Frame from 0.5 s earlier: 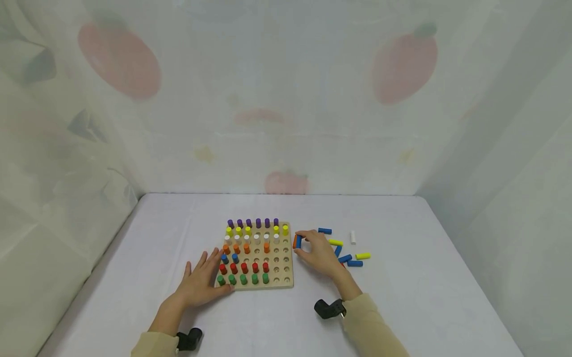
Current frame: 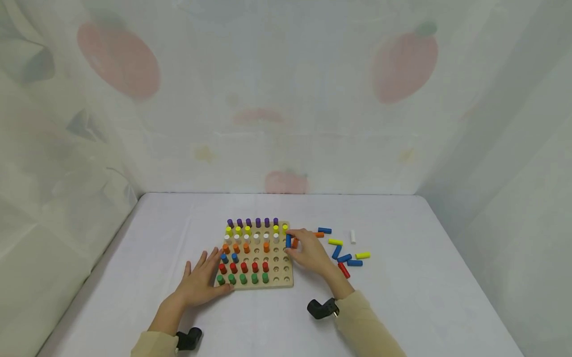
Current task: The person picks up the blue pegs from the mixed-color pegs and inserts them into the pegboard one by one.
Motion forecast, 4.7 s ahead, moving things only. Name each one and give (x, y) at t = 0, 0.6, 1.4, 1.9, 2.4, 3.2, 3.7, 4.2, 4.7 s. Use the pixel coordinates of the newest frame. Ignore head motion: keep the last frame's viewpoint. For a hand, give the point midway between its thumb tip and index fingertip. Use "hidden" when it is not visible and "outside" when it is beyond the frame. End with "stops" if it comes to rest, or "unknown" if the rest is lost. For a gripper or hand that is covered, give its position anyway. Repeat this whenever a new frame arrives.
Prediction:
blue peg: (289, 241) (280, 238) (276, 237) (273, 238) (268, 243) (266, 244) (261, 244) (256, 244) (251, 248)
right hand: (279, 242) (271, 239) (271, 238) (269, 241) (265, 241) (261, 240) (256, 241) (247, 241) (241, 247)

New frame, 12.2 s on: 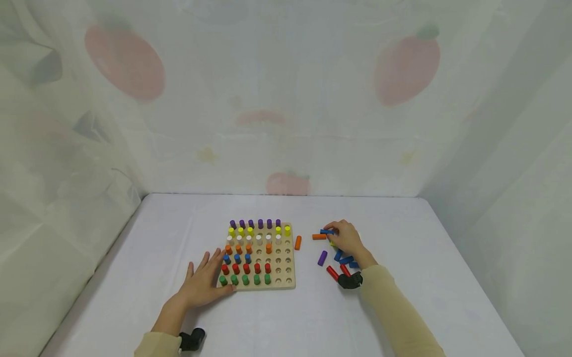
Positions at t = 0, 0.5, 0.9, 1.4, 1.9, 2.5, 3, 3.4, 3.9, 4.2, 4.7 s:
blue peg: (327, 231) (327, 231) (328, 229) (325, 226) (319, 228) (311, 231) (303, 234) (297, 236) (292, 239) (289, 239) (283, 239)
right hand: (320, 234) (321, 233) (322, 232) (320, 229) (314, 230) (304, 232) (296, 234) (293, 237) (287, 238) (283, 237) (275, 236)

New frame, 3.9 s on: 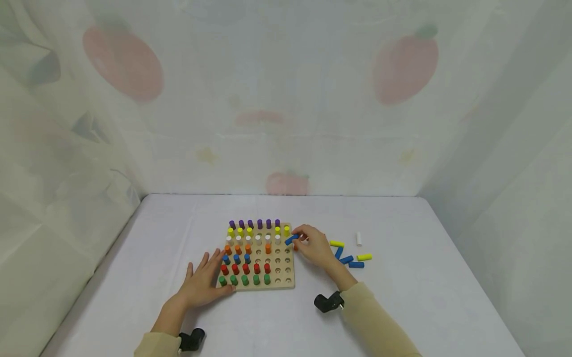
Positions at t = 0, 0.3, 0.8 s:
right hand: (286, 238) (283, 237) (275, 236)

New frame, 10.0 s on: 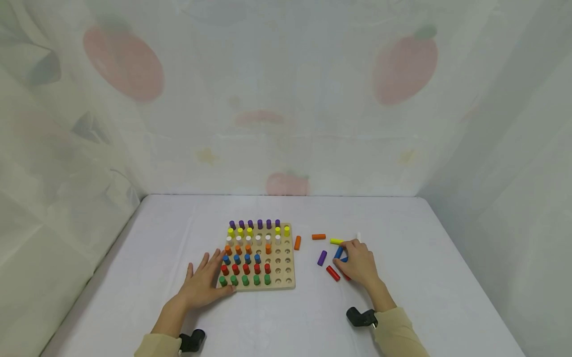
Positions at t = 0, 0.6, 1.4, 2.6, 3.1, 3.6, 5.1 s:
blue peg: (339, 253) (340, 252) (339, 245) (326, 244) (320, 244) (314, 244) (289, 246)
right hand: (332, 255) (333, 253) (331, 247) (317, 245) (312, 244) (310, 246) (288, 244)

